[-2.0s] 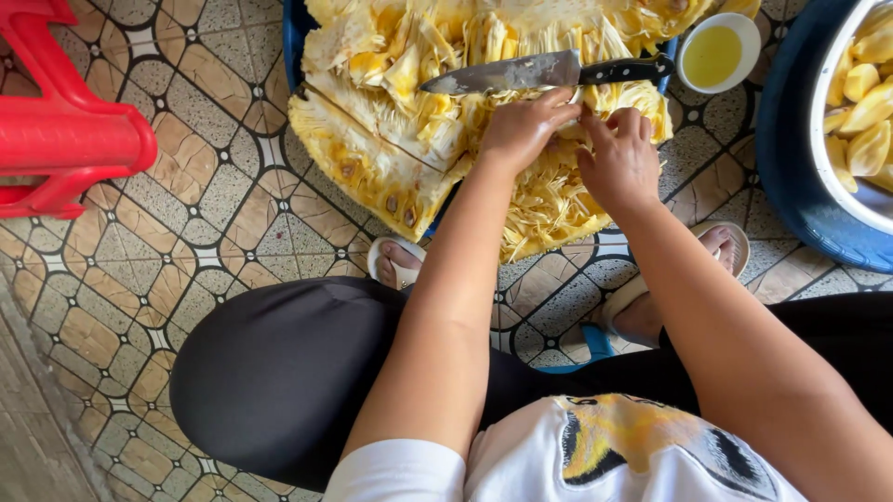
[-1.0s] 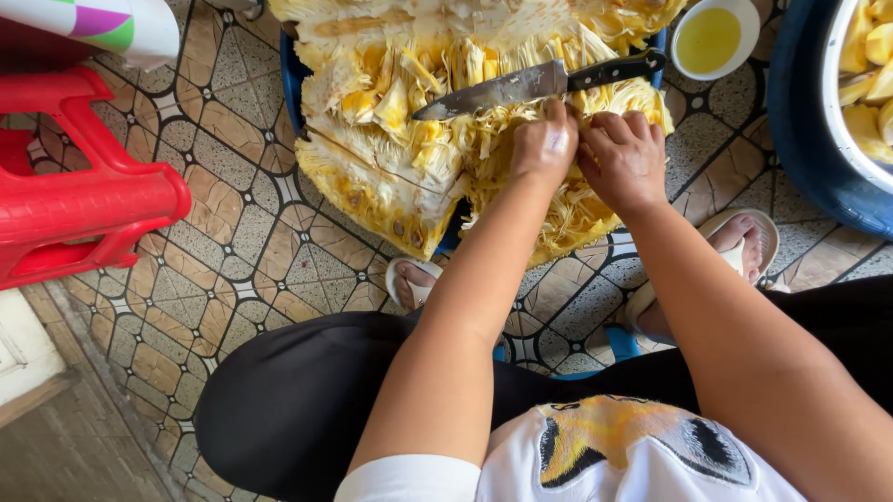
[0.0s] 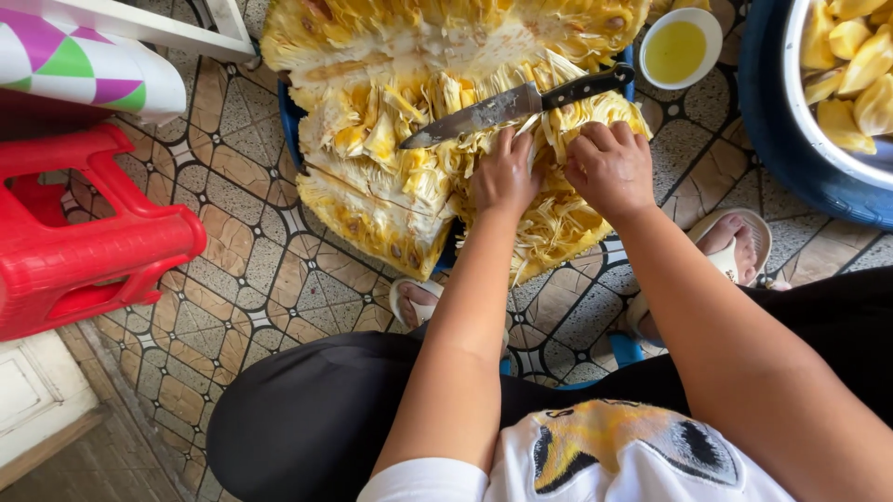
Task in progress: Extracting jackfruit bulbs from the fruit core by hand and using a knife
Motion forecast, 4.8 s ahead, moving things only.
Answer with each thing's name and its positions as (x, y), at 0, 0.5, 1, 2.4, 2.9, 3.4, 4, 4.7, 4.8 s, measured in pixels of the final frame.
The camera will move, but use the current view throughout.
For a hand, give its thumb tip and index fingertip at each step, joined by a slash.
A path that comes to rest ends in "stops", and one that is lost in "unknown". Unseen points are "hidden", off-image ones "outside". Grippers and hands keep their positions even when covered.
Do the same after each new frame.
left hand: (532, 172)/(525, 149) (534, 176)/(525, 150) (519, 170)/(508, 168) (531, 143)/(519, 152) (536, 160)/(524, 163) (536, 159)/(535, 144) (550, 170)/(532, 138) (531, 143)/(531, 135) (532, 134)/(531, 133)
right hand: (570, 160)/(579, 156) (557, 158)/(571, 153) (557, 158)/(572, 154) (559, 161)/(567, 154) (562, 161)/(570, 150) (559, 164)/(563, 157) (613, 154)/(614, 134) (566, 164)/(563, 150) (563, 162)/(560, 150)

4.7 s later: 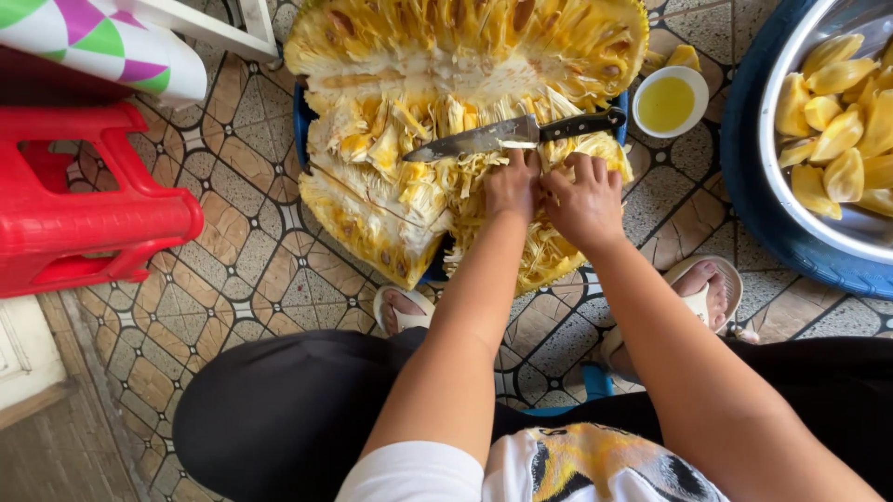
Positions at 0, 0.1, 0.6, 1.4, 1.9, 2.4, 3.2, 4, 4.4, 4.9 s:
left hand: (528, 172)/(529, 165) (531, 165)/(529, 163) (529, 160)/(532, 168) (513, 188)/(525, 176) (524, 218)/(524, 193) (528, 185)/(530, 177) (522, 185)/(523, 176) (536, 202)/(528, 188) (521, 177)/(522, 165) (522, 169)/(514, 163)
right hand: (558, 196)/(556, 182) (555, 193)/(553, 182) (568, 192)/(566, 183) (584, 193)/(580, 179) (585, 194)/(566, 178) (573, 184)/(570, 176) (580, 189)/(568, 181) (574, 180)/(570, 177) (582, 187)/(567, 179) (575, 183)/(568, 177)

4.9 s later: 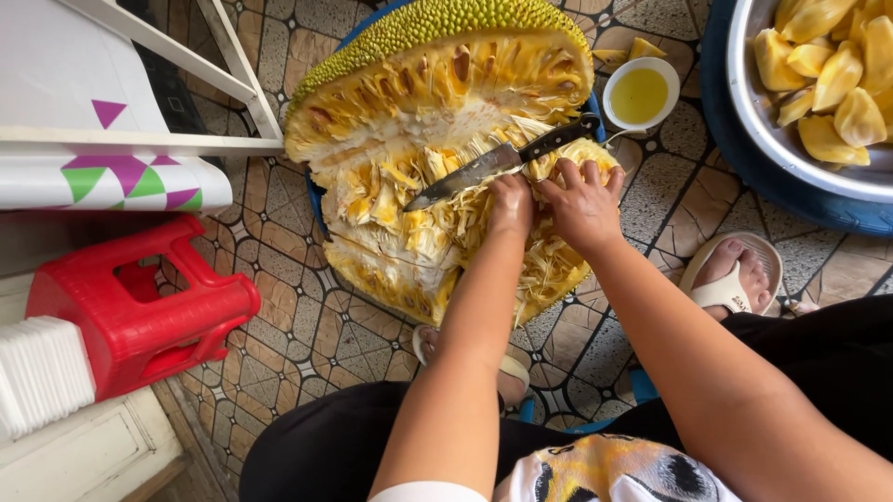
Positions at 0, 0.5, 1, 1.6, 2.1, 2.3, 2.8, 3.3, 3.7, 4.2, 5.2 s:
fibrous cut jackfruit section: (541, 234) (540, 245) (533, 249) (416, 364) stops
yellow jackfruit bulb: hidden hidden (451, 246) (473, 344) (419, 304) (411, 305) (423, 288) (353, 275) (412, 286) (780, 135) hidden
yellow jackfruit bulb: hidden hidden (460, 209) (442, 305) (355, 305) (373, 307) (356, 299) (321, 301) (354, 301) (395, 303) (327, 304)
left hand: (517, 190)/(508, 185) (520, 216)/(515, 205) (466, 223)/(471, 208) (473, 335)/(469, 282) (368, 321)/(390, 270) (396, 328)/(412, 279) (390, 301)/(398, 267) (328, 296)/(359, 271) (366, 304)/(395, 270) (401, 305)/(416, 295) (269, 310)/(314, 284)
right hand: (558, 198)/(549, 193) (553, 201)/(555, 192) (547, 203)/(545, 193) (466, 301)/(452, 274) (442, 264)/(426, 261) (423, 285)/(411, 280) (458, 264)/(439, 269) (440, 295)/(442, 269) (425, 284)/(421, 255) (799, 131)/(800, 133) (456, 253)/(462, 252)

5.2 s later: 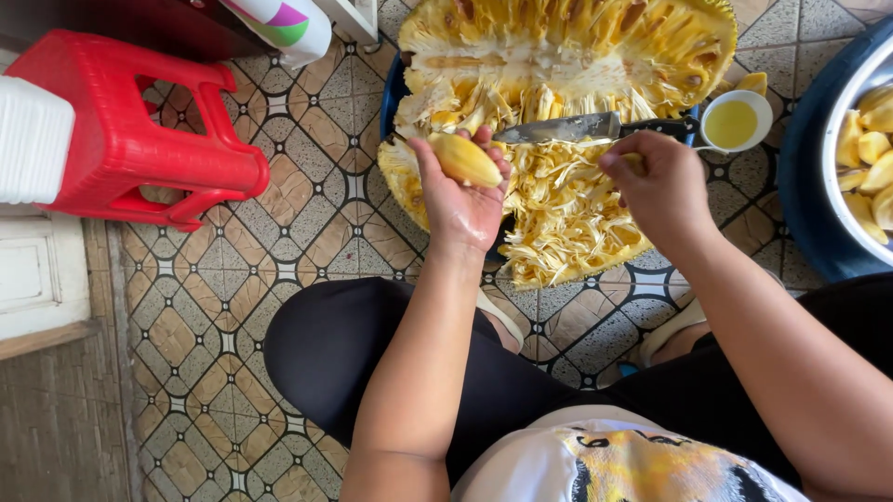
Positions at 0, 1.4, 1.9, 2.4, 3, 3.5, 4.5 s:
fibrous cut jackfruit section: (579, 209) (590, 211) (598, 203) stops
small yellow jackfruit bulb: hidden hidden (706, 183) (672, 166) (588, 163) (560, 159) hidden
left hand: (407, 140)/(464, 134) (634, 189)/(640, 171) (633, 187)/(643, 162) (659, 145)/(679, 174) (592, 161)/(587, 156) (571, 168)/(572, 150) (625, 184)/(624, 163)
right hand: (602, 162)/(606, 164) (658, 189)/(666, 170) (711, 163)/(707, 153) (671, 148)/(672, 133) (610, 154)/(610, 146) (615, 150)/(595, 148) (665, 165)/(662, 154)

